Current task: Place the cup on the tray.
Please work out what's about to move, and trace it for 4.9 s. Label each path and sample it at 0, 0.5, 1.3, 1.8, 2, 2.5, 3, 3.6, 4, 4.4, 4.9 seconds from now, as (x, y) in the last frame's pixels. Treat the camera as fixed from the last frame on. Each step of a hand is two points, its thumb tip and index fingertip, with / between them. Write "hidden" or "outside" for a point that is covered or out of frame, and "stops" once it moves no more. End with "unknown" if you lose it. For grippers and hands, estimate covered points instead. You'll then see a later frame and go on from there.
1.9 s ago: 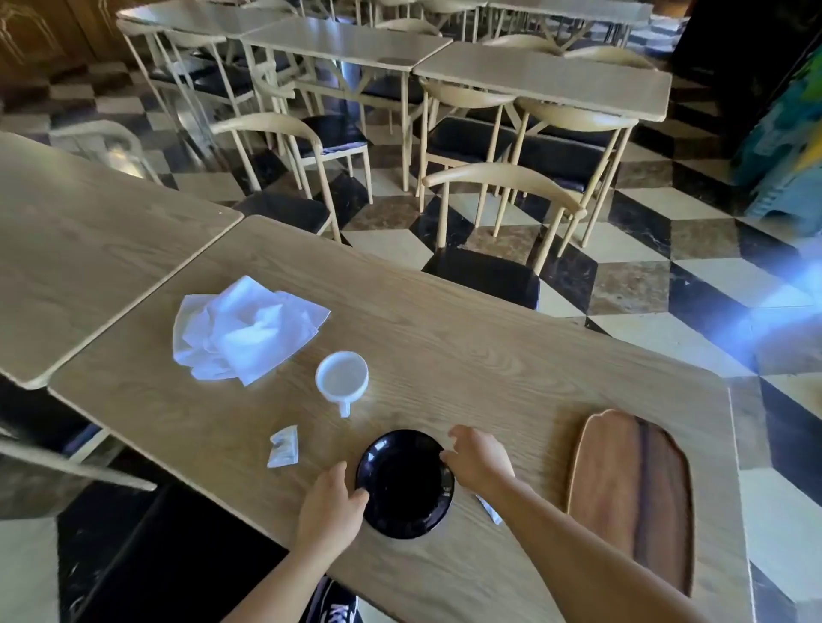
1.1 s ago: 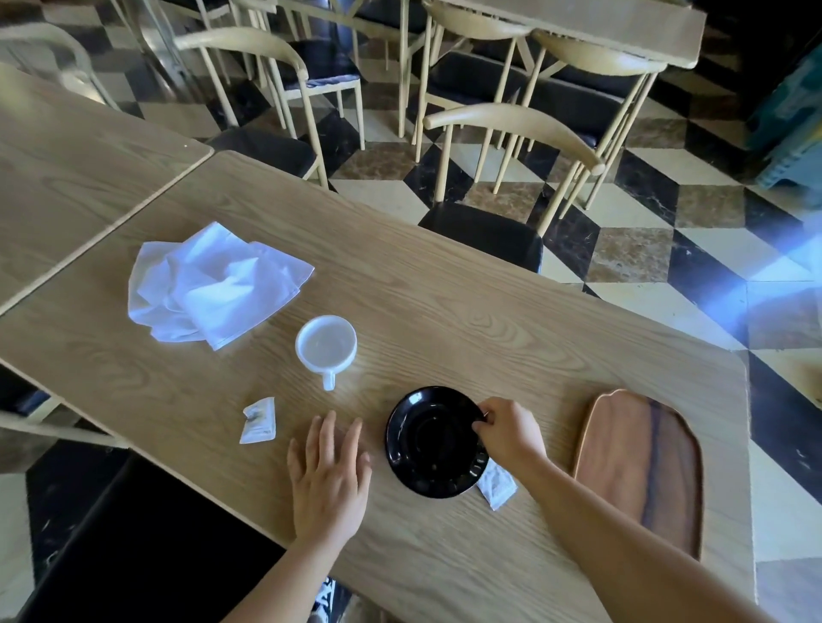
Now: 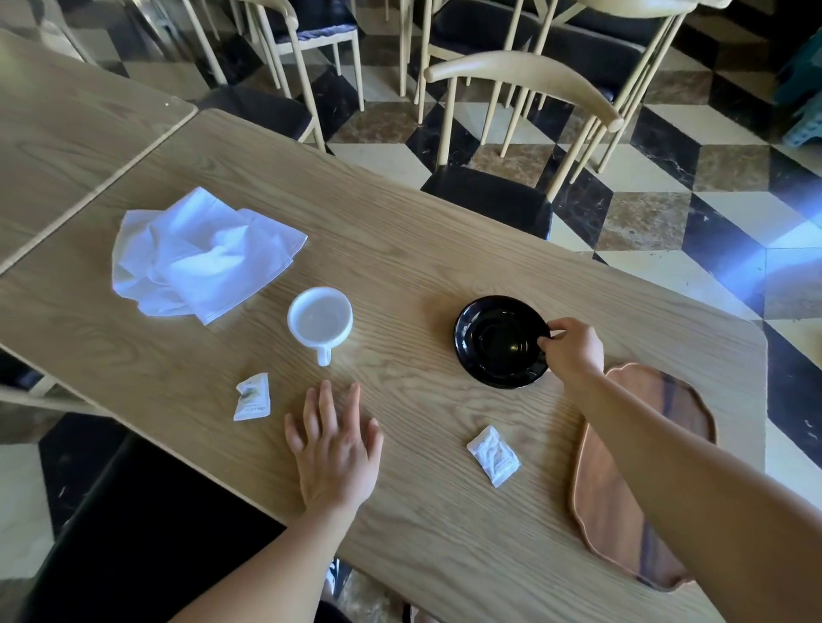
white cup: (320, 320) (320, 320) (320, 320) (320, 318) (325, 319) (398, 313) (503, 319) (520, 330) stops
left hand: (369, 426)/(349, 392) (369, 426)/(348, 391) (360, 428)/(334, 396) stops
right hand: (544, 340)/(545, 328) (548, 341)/(550, 327) (379, 343)/(382, 343) (321, 347)/(335, 362) (343, 341)/(355, 351) (415, 339)/(422, 352) (513, 349)/(512, 365) (519, 360)/(515, 371) (511, 361)/(507, 372) stops

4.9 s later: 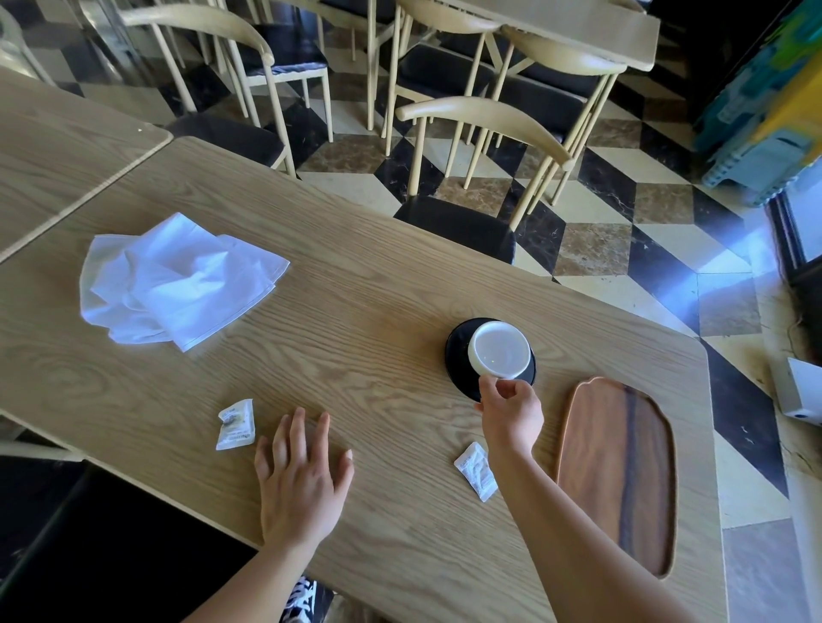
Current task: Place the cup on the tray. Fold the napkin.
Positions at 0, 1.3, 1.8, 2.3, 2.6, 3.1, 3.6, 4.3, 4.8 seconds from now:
white cloth napkin: (177, 281) (177, 281) (184, 269) (283, 266) (287, 253) (295, 273) (275, 247) (311, 306) (312, 331)
left hand: (345, 456)/(319, 422) (188, 339)/(170, 328) (171, 312)/(165, 296) (180, 289)/(166, 299) (137, 247)/(142, 240) (223, 311)/(206, 304) (315, 310)/(311, 293) (236, 372)/(228, 349) (189, 341)/(187, 329)
right hand: (488, 376)/(491, 389) (256, 291)/(273, 287) (289, 241)/(288, 248) (407, 242)/(403, 247) (421, 212)/(416, 215) (411, 293)/(408, 280) (384, 241)/(386, 234) (436, 322)/(438, 306) (373, 256)/(373, 264)

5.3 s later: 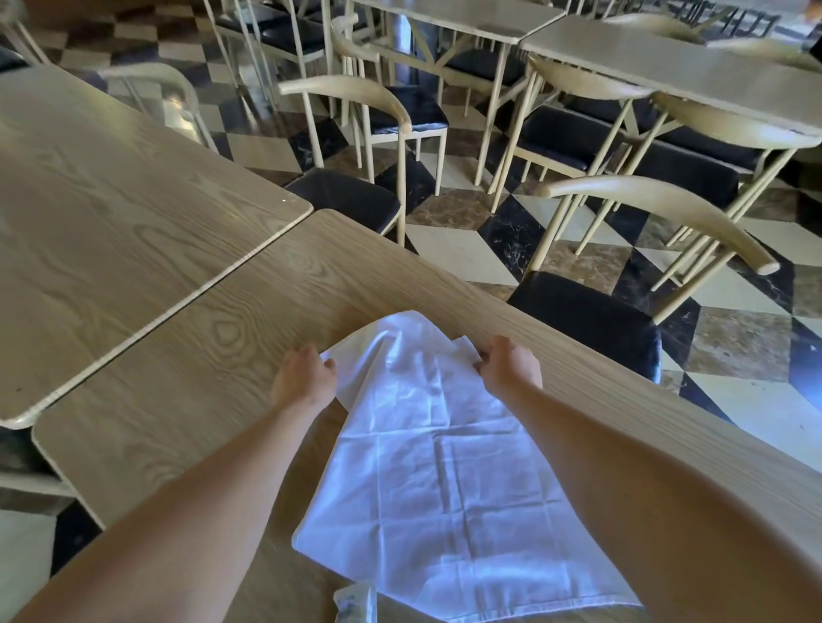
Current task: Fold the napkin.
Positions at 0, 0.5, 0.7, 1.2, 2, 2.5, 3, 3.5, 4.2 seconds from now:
white cloth napkin: (437, 469) (430, 434) (432, 435) (428, 436) (424, 455) (430, 460) (422, 474) (422, 542) (408, 505)
left hand: (331, 360)/(317, 359) (283, 298)/(285, 299) (305, 317)/(294, 292) (310, 481)/(288, 471) (272, 547)/(269, 490) (275, 589)/(314, 557) (254, 588)/(274, 580) (216, 608)/outside (220, 507)/(175, 563)
right hand: (484, 367)/(489, 370) (559, 320)/(561, 324) (554, 341)/(555, 343) (543, 538)/(543, 501) (537, 591)/(540, 527) outside/(567, 589) outside outside (573, 479)/(576, 484)

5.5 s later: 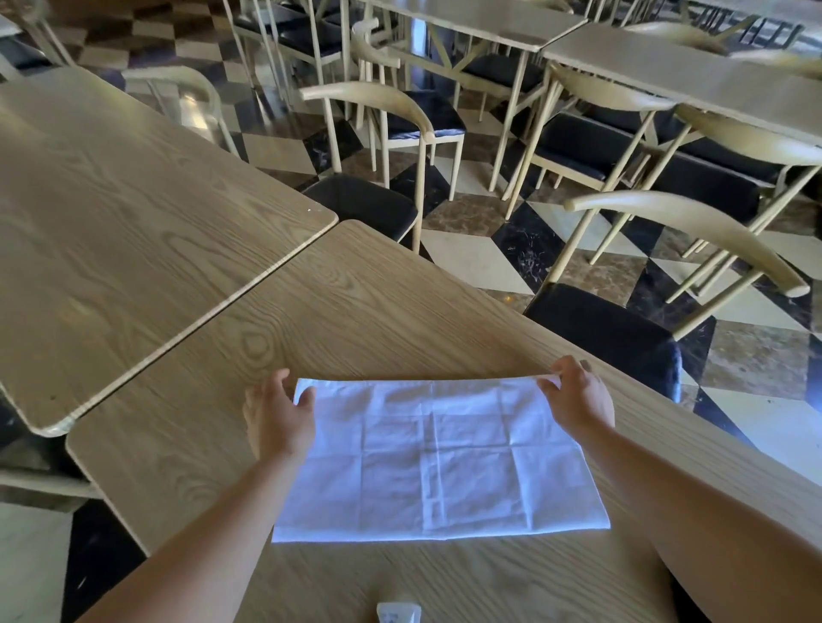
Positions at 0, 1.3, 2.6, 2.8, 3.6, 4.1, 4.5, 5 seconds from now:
white cloth napkin: (437, 459) (436, 460) (461, 462) (483, 460) (511, 453) (520, 453) (514, 457) (519, 461)
left hand: (309, 392)/(295, 384) (312, 518)/(285, 492) (351, 457)/(349, 464) (433, 466)/(438, 464) (596, 486)/(596, 485) (557, 512)/(544, 500) (492, 519)/(459, 461) (476, 515)/(448, 482)
right hand: (544, 381)/(555, 377) (512, 504)/(554, 454) (494, 456)/(505, 447) (426, 379)/(423, 413) (556, 380)/(564, 392) (583, 422)/(583, 419) (575, 484)/(587, 471) (595, 510)/(609, 506)

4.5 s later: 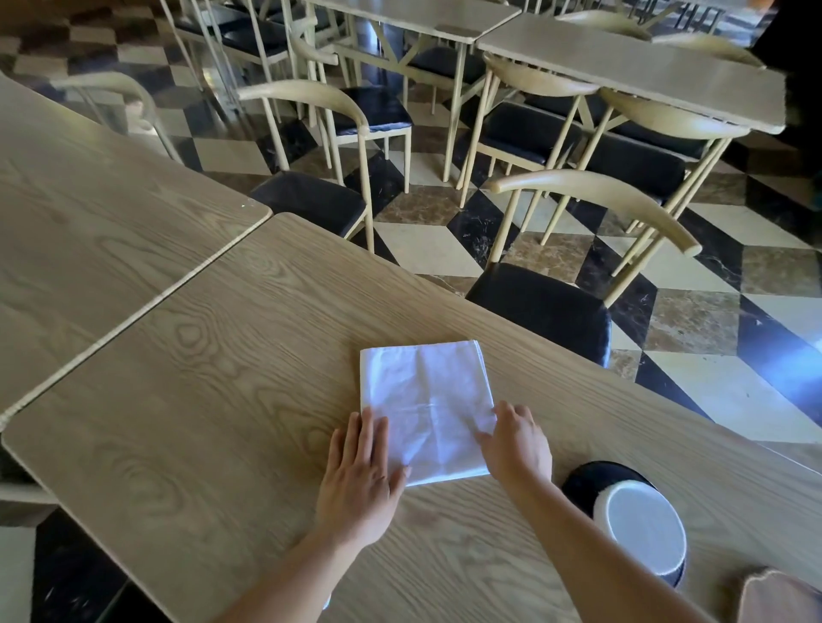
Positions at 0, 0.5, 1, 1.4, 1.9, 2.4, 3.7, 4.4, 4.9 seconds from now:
white cloth napkin: (426, 411) (429, 413) (427, 424) (413, 467) (396, 513) (397, 476) (396, 456) stops
left hand: (405, 465)/(379, 420) (391, 462)/(368, 438) (356, 467)/(358, 462) (334, 511)/(344, 511) (293, 573)/(321, 545) (320, 495)/(322, 498) (377, 465)/(368, 420) (378, 464)/(369, 418) (331, 471)/(307, 456)
right hand: (483, 430)/(496, 418) (499, 450)/(509, 444) (487, 473)/(501, 471) (490, 515)/(492, 515) (509, 605)/(479, 568) (472, 492)/(479, 490) (405, 461)/(430, 415) (427, 466)/(465, 423) (438, 475)/(455, 435)

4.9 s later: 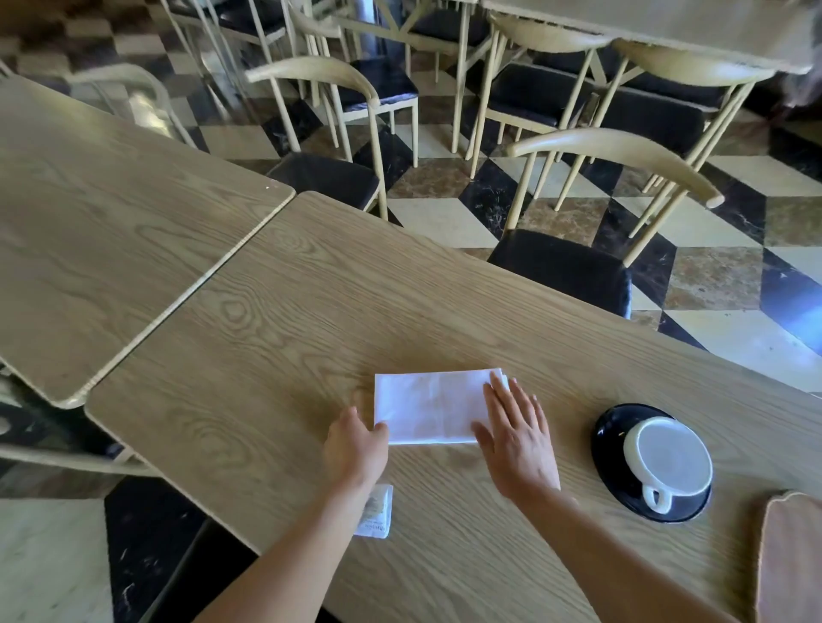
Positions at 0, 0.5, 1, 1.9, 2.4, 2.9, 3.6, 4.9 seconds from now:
white cloth napkin: (437, 407) (446, 407) (454, 401) (486, 393) (485, 397) (487, 403) (487, 403) (493, 411)
left hand: (379, 423)/(355, 412) (390, 408)/(382, 424) (409, 401)/(406, 404) (503, 414)/(504, 407) (485, 412)/(501, 404) (505, 423)/(497, 374) (496, 429)/(474, 378) (472, 407)/(466, 405)
right hand: (478, 421)/(490, 386) (427, 405)/(439, 382) (471, 422)/(461, 424) (529, 418)/(534, 431) (517, 421)/(528, 428) (516, 427)/(517, 395) (515, 421)/(505, 376) (508, 414)/(514, 396)

